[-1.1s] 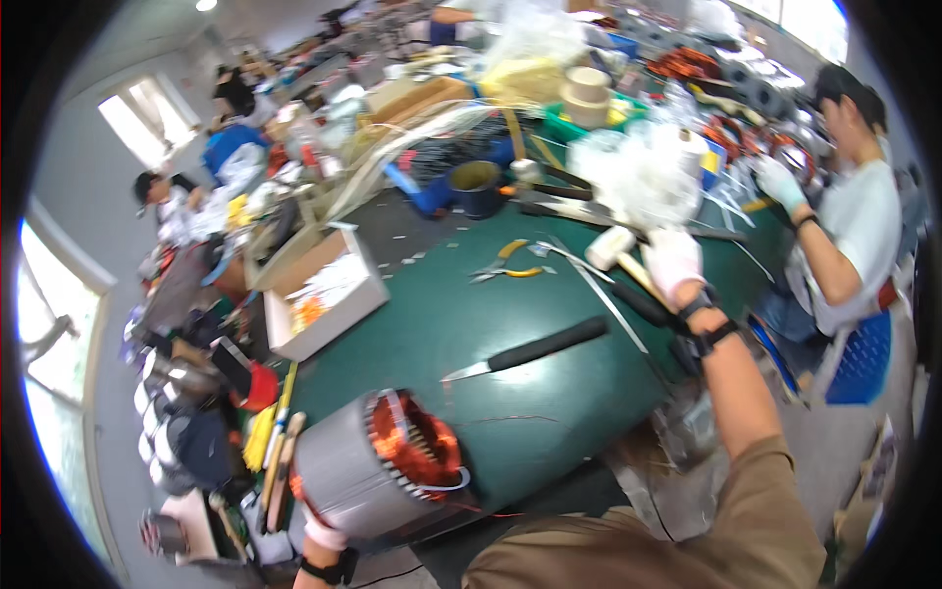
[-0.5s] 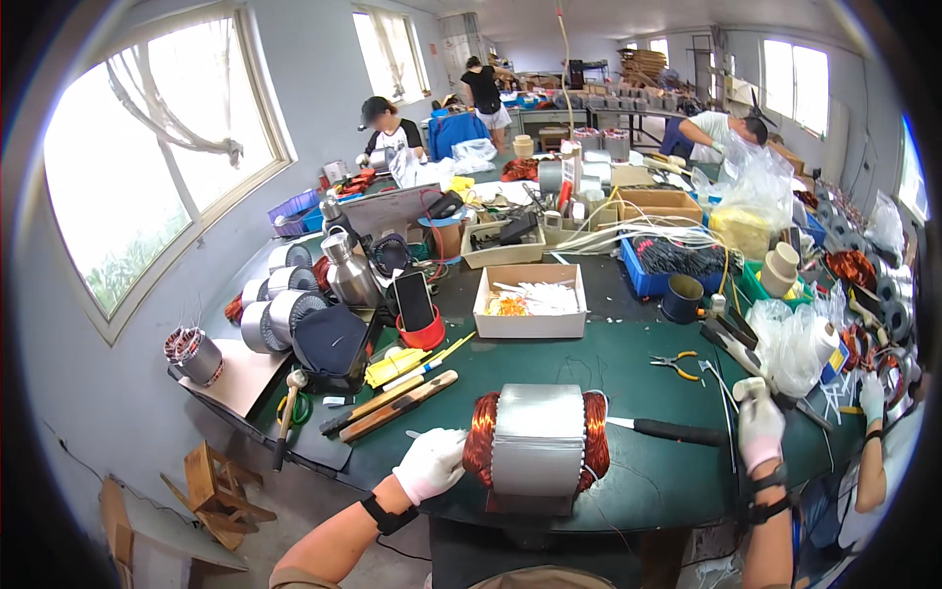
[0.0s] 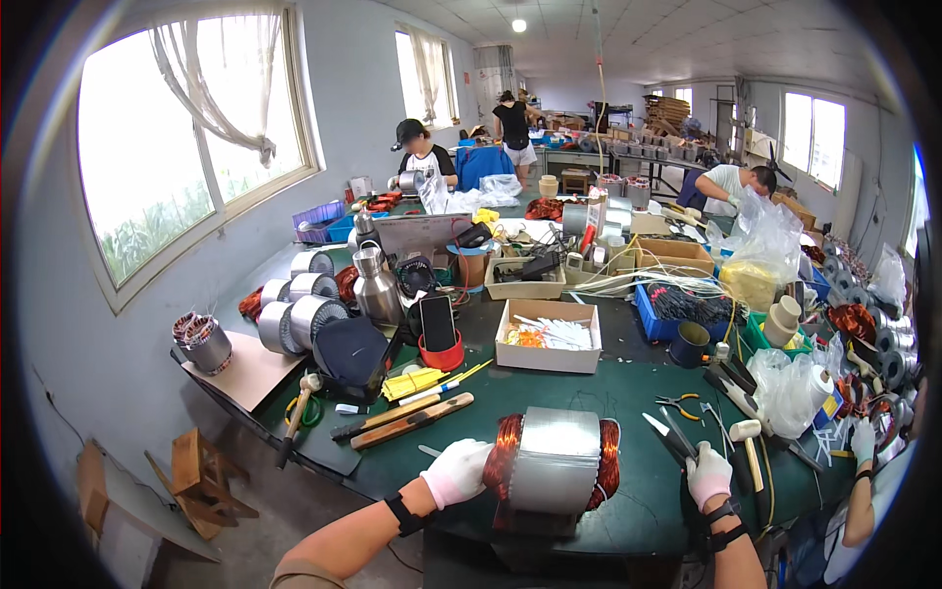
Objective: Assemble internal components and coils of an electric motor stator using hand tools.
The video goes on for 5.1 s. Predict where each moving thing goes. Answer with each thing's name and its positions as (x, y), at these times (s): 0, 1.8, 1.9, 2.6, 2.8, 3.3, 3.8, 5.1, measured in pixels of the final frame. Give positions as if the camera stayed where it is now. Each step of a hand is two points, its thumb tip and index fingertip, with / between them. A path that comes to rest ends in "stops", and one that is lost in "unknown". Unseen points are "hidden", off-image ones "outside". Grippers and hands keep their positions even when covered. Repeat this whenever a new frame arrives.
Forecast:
flat steel blade tool with taped grip: (679, 431) (681, 435) (675, 438) (619, 459) (584, 459) (568, 452) (609, 474) (656, 454)
knife with long black handle: (673, 439) (692, 448) stops
left hand: (495, 474)/(499, 464) (476, 435)/(494, 428) (470, 426)/(489, 424) (449, 455)/(457, 451) (448, 455)/(456, 453) (457, 442)/(466, 439) (444, 468)/(453, 457) (422, 470)/(423, 456)
right hand: (688, 461)/(698, 455) (674, 465)/(681, 453) (676, 470)/(683, 454) (643, 489)/(632, 474) (596, 482)/(595, 474) (577, 475)/(575, 469) (635, 489)/(614, 476) (663, 482)/(668, 473)

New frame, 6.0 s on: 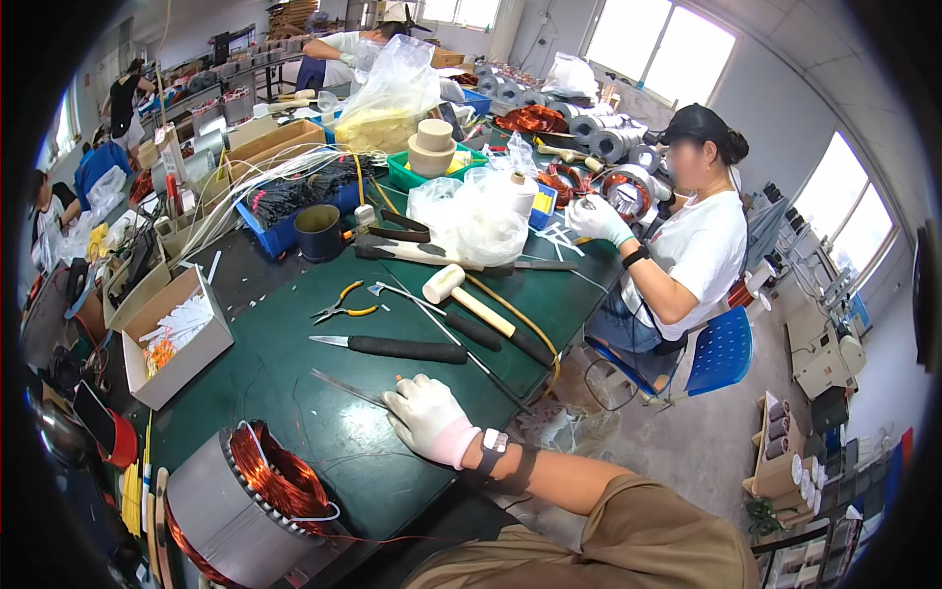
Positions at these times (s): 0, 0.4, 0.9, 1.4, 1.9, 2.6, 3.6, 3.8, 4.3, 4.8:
right hand: (395, 416)/(393, 401) (443, 346)/(471, 323) (478, 338)/(493, 333) (508, 302)/(511, 314) (537, 201)/(545, 228) (480, 245)/(491, 266) (413, 414)/(433, 414) (411, 419)/(429, 418) (409, 422)/(426, 421) (399, 427)/(406, 416)

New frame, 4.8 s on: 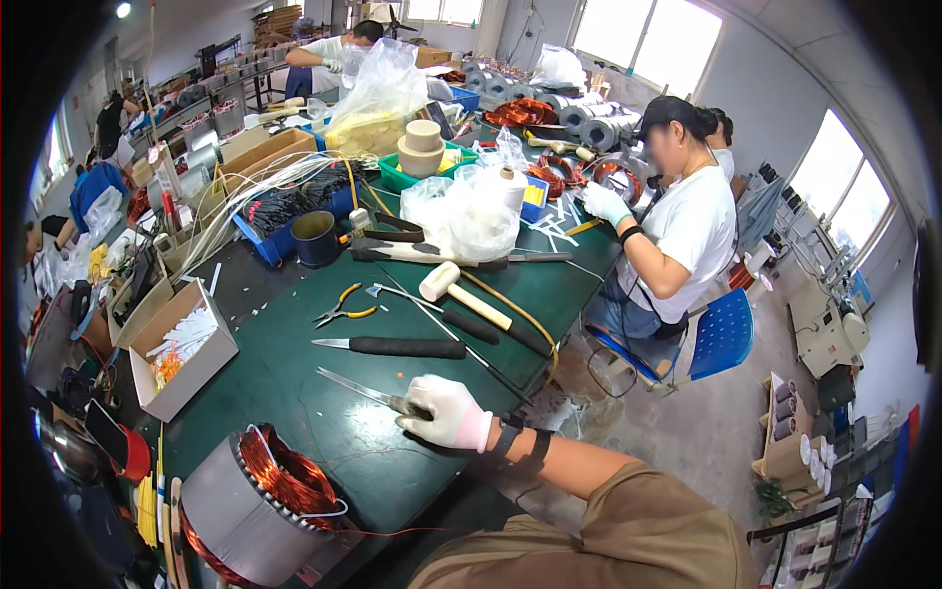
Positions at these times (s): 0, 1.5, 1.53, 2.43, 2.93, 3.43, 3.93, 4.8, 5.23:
flat steel blade tool with taped grip: (372, 393) hidden hidden hidden hidden hidden (359, 367) stops
steel rod presser with black handle: (442, 311) (444, 378) (456, 387) (333, 408) (338, 411) (326, 429) (310, 454) (329, 437) (326, 441)
left hand: (230, 583)/(219, 573) (255, 503)/(234, 469) (254, 503)/(234, 467) (245, 502)/(237, 477) (246, 505)/(237, 477) (251, 514)/(233, 476) (235, 545)/(234, 517) (269, 573)/(261, 537) (300, 486)/(298, 437)
right hand: (402, 424)/(409, 413) (461, 386)/(464, 376) (459, 389)/(461, 381) (382, 405)/(361, 398) (406, 420)/(383, 413) (376, 450)/(355, 437) (338, 472)/(354, 441) (357, 435)/(377, 411) (346, 433)/(362, 405)

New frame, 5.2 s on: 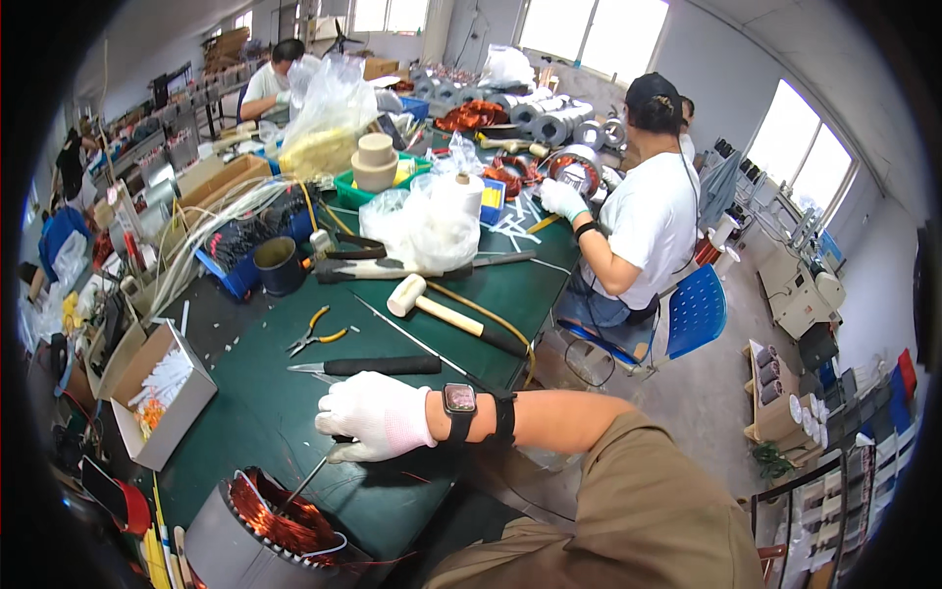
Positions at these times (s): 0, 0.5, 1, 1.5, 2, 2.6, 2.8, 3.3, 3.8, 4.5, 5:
left hand: (299, 517)/(288, 468) (276, 553)/(252, 504) (263, 566)/(239, 523) unknown
right hand: (335, 459)/(346, 429) (336, 454)/(361, 423) (319, 489)/(338, 465) (314, 497)/(335, 464) (318, 493)/(338, 465) (318, 495)/(338, 469) (320, 490)/(338, 469) (326, 491)/(330, 476) (381, 443)/(353, 418) (399, 454)/(377, 436) (396, 467)/(377, 453)

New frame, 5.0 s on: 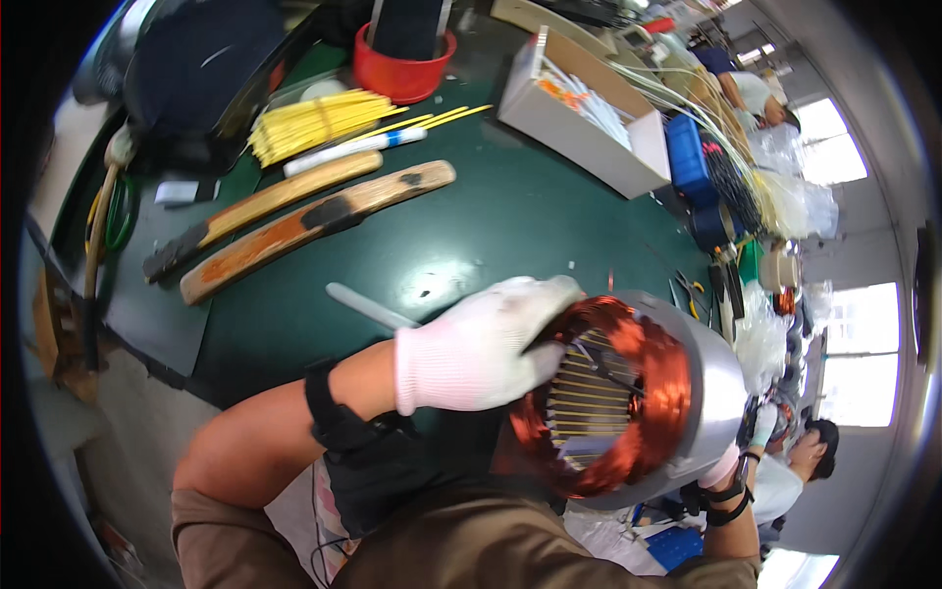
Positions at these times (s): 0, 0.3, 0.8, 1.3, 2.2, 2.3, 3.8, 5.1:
steel rod presser with black handle: (611, 375) (629, 381) (668, 392) (705, 408) stops
yellow slot wedge strip: hidden hidden hidden hidden hidden hidden (310, 103) (669, 520)
left hand: (545, 355)/(577, 299) (483, 354)/(523, 289) (403, 388)/(424, 311) (454, 381)/(447, 297) (382, 344)/(351, 287) (378, 345)/(347, 288) (302, 124)/(293, 118) (635, 534)/(660, 539)
right hand: (668, 439)/(671, 418) (652, 401)/(664, 396) (659, 402)/(671, 394) (747, 376)/(758, 359) (781, 351)/(770, 357) (781, 344)/(769, 350) (654, 405)/(659, 406) (672, 514)/(690, 510)

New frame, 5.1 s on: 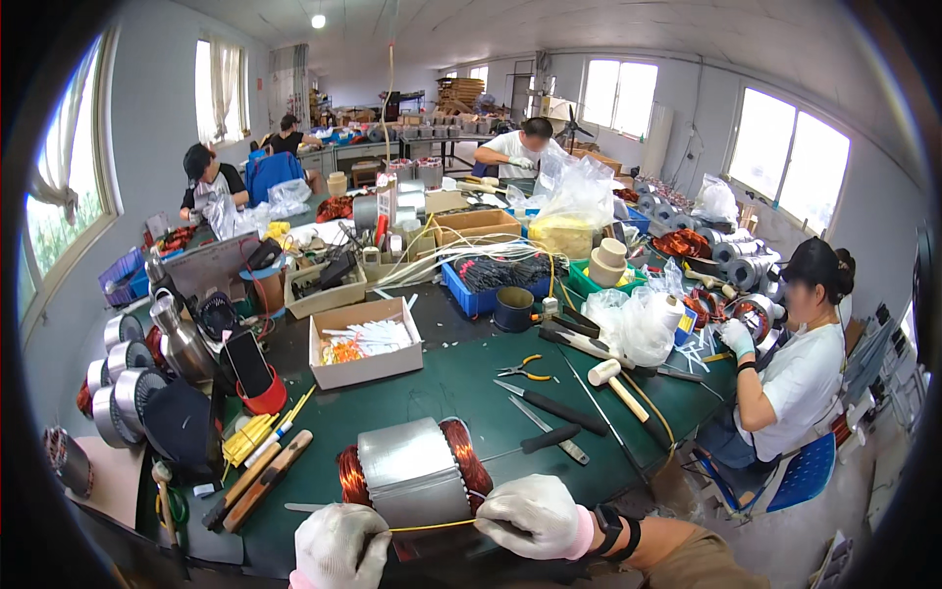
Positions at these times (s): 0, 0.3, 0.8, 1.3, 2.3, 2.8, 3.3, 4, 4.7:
steel rod presser with black handle: (530, 446) (530, 446) (476, 443) (488, 442) (493, 445) (510, 442) (513, 443) (518, 445) (587, 412)
yellow slot wedge strip: (433, 526) (400, 544) (385, 473) (388, 467) (394, 467) (398, 466) (402, 465) (397, 466) (392, 466)
flat metal strip with rounded tip: (306, 507) (306, 507) (306, 507) (306, 507) (306, 507) (306, 507) (306, 507) (306, 507) (346, 505)
left hand: (383, 533)/(383, 528) (351, 547)/(354, 546) (355, 489)/(344, 488) (361, 484)/(348, 481) (362, 492)/(355, 487) (363, 493)/(356, 485) (376, 478)/(365, 474) (356, 478)/(350, 482) (335, 514)/(333, 505)
right hand: (478, 525)/(483, 516) (494, 518)/(487, 507) (539, 459)/(529, 428) (543, 452)/(533, 420) (555, 451)/(548, 413) (574, 452)/(567, 412) (541, 454)/(536, 435) (513, 454)/(540, 440) (591, 411)/(586, 395)

